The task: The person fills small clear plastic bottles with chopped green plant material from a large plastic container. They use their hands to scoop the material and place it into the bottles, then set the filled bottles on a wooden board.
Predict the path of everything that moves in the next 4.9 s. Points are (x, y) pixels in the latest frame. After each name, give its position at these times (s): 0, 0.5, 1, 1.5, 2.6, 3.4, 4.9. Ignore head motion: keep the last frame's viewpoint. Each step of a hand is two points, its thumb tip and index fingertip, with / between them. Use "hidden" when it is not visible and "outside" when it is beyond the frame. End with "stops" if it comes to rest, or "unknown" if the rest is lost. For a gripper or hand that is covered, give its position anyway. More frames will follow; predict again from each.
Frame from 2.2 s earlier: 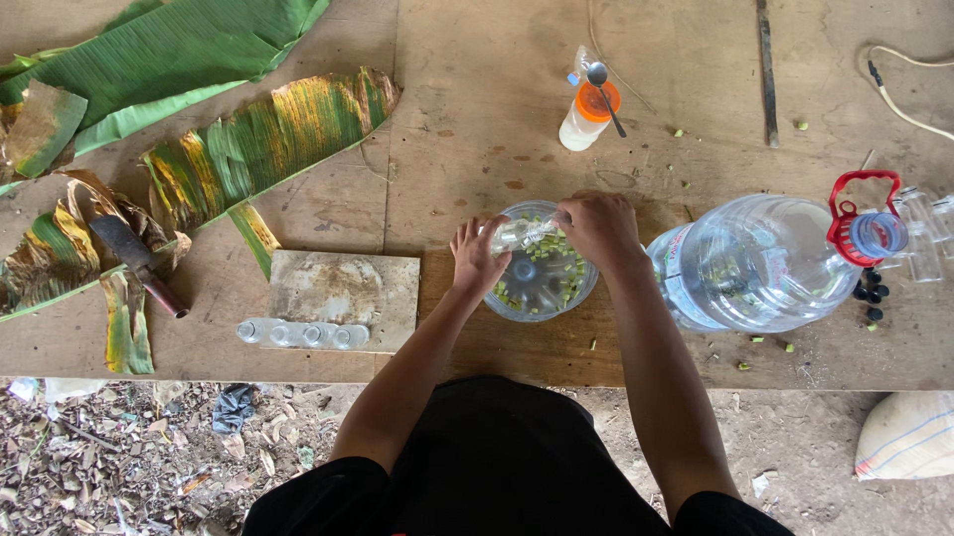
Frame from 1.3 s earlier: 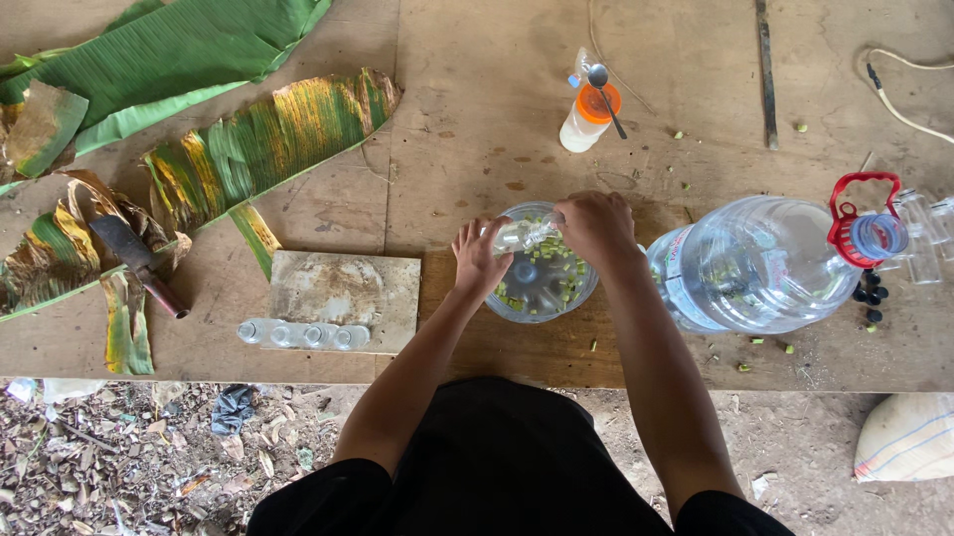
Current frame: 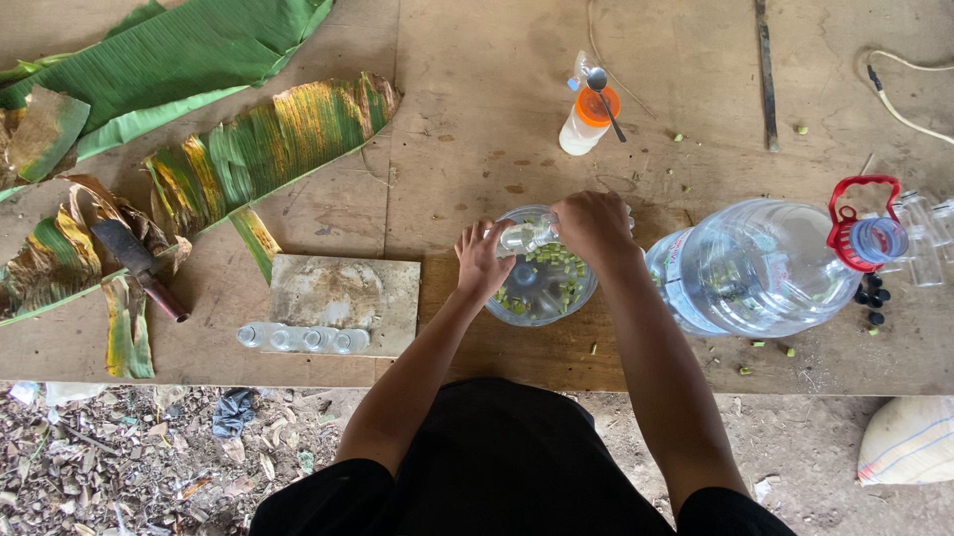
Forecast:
small clear plastic bottle: (511, 240) (512, 239) (513, 237) (509, 233) (489, 232) stops
clear plastic scoop cup: (568, 226) (566, 226) (565, 223) (570, 233) (535, 271) (525, 274) (539, 258)
left hand: (511, 260)/(512, 223) (512, 260)/(512, 223) (513, 258)/(512, 222) (508, 254)/(508, 217) (488, 249)/(480, 218) stops
right hand: (555, 226)/(561, 226) (562, 222)/(563, 224) (560, 221)/(563, 220) (557, 221)/(565, 216) (526, 261)/(531, 249) (521, 282)/(526, 263) (534, 250)/(538, 236)

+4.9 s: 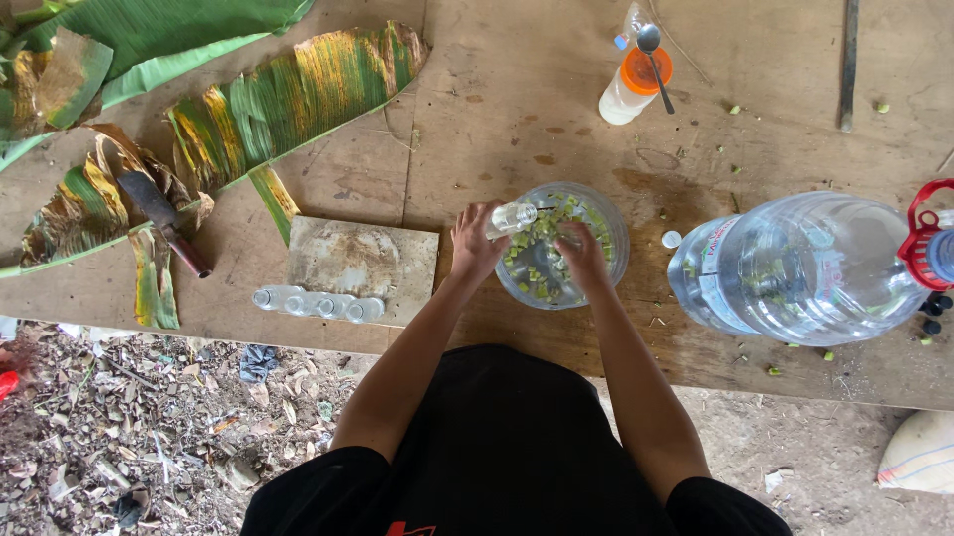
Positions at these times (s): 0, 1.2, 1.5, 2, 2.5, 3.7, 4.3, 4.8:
small clear plastic bottle: (507, 220) (526, 222) stops
clear plastic scoop cup: (560, 250) (596, 237) (595, 233) (587, 225) (586, 222) (583, 222) (582, 221) (582, 240)
left hand: (506, 240)/(502, 206) (517, 242)/(518, 204) (520, 243)/(521, 204) (523, 242)/(523, 203) (525, 242)/(524, 202) stops
right hand: (555, 242)/(561, 226) (590, 218)/(590, 217) (587, 216)/(591, 212) (585, 212)/(589, 209) (585, 210)/(590, 208) (584, 210)/(588, 210) (585, 208)/(585, 208) (585, 220)/(583, 217)

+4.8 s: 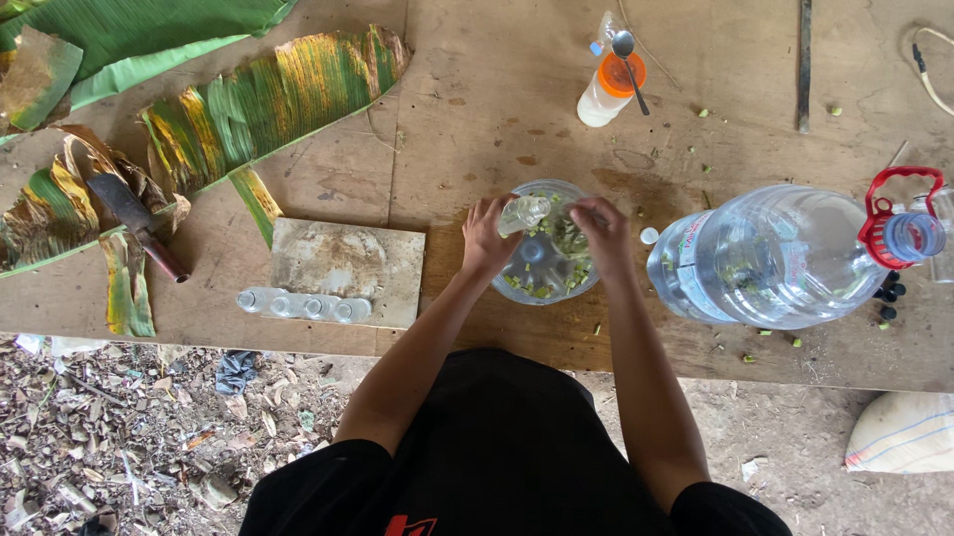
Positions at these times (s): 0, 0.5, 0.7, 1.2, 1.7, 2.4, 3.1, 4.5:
small clear plastic bottle: (520, 213) (516, 216) (516, 214) (489, 209) (376, 264) (354, 337) (357, 325) (414, 309)
clear plastic scoop cup: (571, 231) (548, 251) hidden hidden hidden hidden hidden hidden
left hand: (521, 231)/(513, 195) (521, 232)/(509, 199) (522, 230)/(508, 198) (504, 225)/(480, 190) (403, 267)/(370, 247) (384, 348)/(349, 339) (389, 339)/(352, 332) (593, 297)/(598, 280)
right hand: (573, 211)/(571, 209) (547, 235)/(550, 225) (551, 232)/(556, 222) (490, 222)/(501, 185) (379, 276)/(377, 245) (361, 342)/(346, 318) (363, 334)/(349, 303) (625, 294)/(631, 281)

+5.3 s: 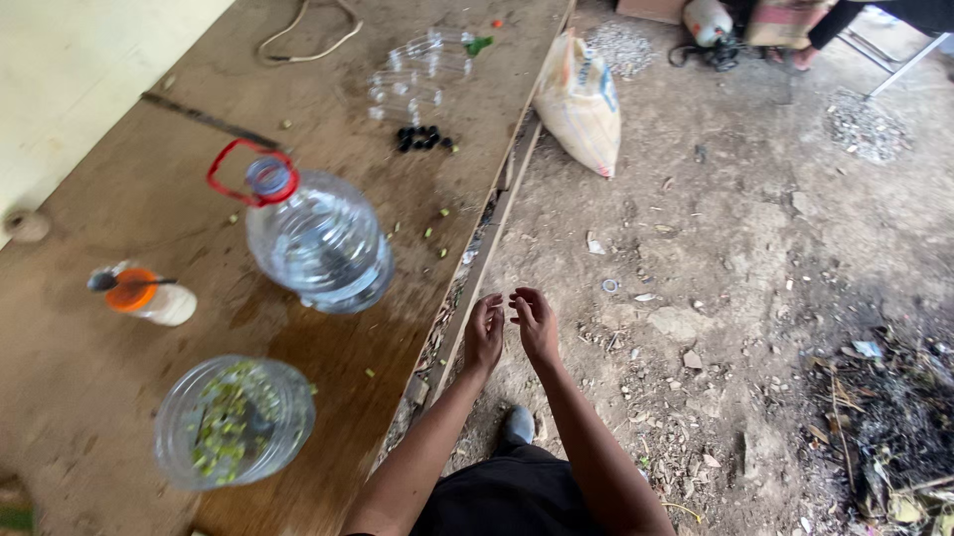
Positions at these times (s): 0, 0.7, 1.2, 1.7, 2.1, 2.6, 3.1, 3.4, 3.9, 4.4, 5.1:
small clear plastic bottle: hidden (424, 103) (424, 103) (424, 103) (424, 103) (424, 103) (424, 103) (424, 103) (424, 103) (458, 95) (472, 92)
left hand: (499, 309)/(499, 295) (571, 239)/(570, 229) (575, 161)/(573, 155) (553, 112)/(554, 107) (550, 81)/(549, 75) (545, 39)/(540, 38) (525, 31)/(518, 32) (500, 28)/(495, 30) (467, 41)/(459, 41) (468, 64)/(457, 70) (476, 60)/(467, 72)
right hand: (520, 298)/(516, 290) (586, 231)/(581, 228) (584, 157)/(578, 156) (564, 103)/(561, 104) (560, 72)/(553, 75) (553, 29)/(546, 34) (532, 21)/(525, 26) (507, 16)/(502, 21) (472, 39)/(468, 41) (467, 62)/(459, 62) (480, 60)/(471, 62)

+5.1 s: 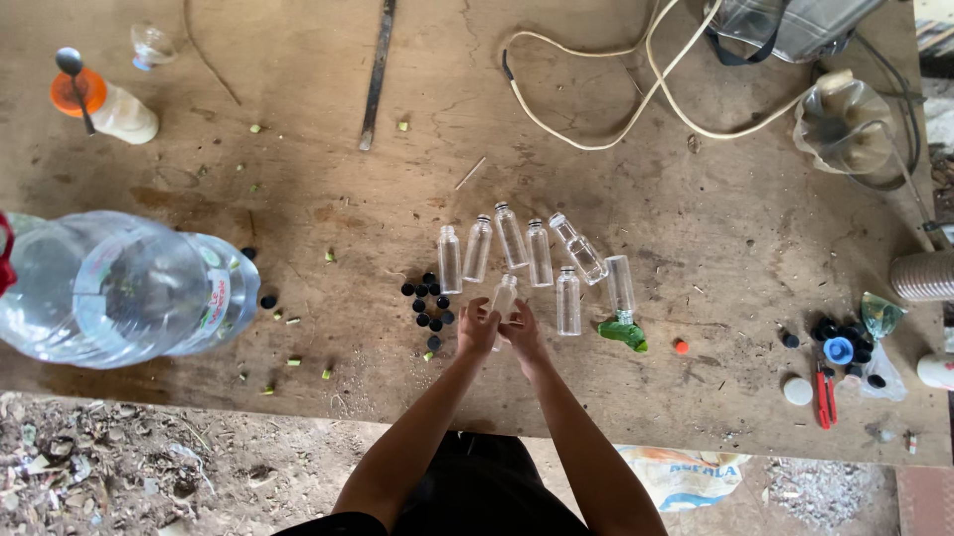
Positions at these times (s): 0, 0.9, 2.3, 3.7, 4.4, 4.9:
small clear plastic bottle: (502, 305) (408, 335) outside outside outside outside
left hand: (495, 315)/(485, 303) (401, 373)/(386, 358) outside outside outside outside
right hand: (495, 324)/(514, 301) (402, 346)/(396, 346) outside outside outside outside

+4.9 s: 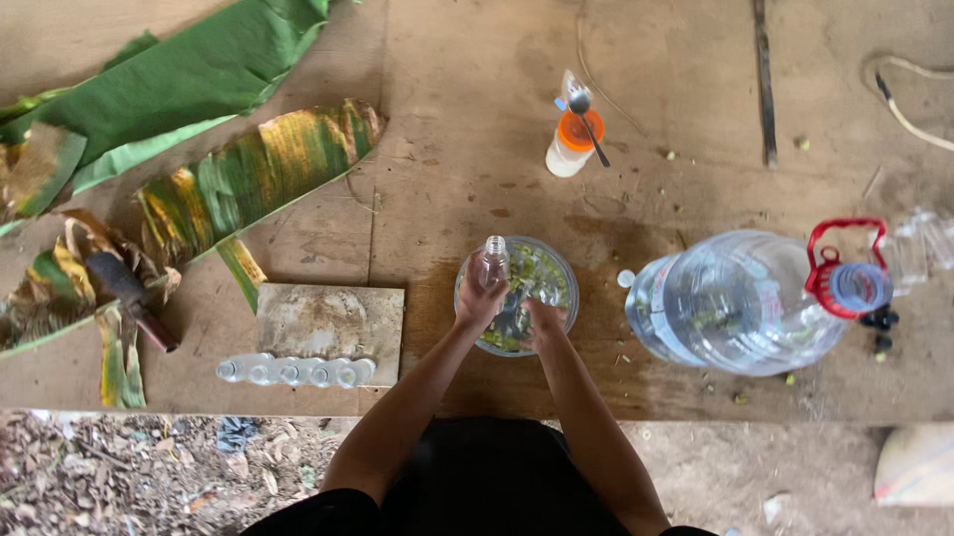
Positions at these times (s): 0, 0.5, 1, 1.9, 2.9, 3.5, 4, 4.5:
clear plastic scoop cup: (534, 310) (532, 292) (516, 292) (545, 265) (495, 286) (535, 264) (545, 268) (546, 271)
small clear plastic bottle: (492, 265) (490, 266) (482, 265) (479, 254) (446, 262) (475, 259) (490, 258) (495, 263)
left hand: (502, 284)/(487, 257) (497, 285)/(494, 255) (492, 284)/(486, 253) (493, 273)/(487, 240) (466, 280)/(452, 251) (492, 277)/(484, 248) (503, 279)/(497, 242) (504, 278)/(499, 242)
right hand: (523, 305)/(557, 311) (516, 295)/(545, 263) (501, 308)/(525, 270) (516, 276)/(554, 253) (485, 306)/(508, 276) (525, 266)/(542, 250) (551, 254)/(551, 246) (553, 253)/(553, 249)

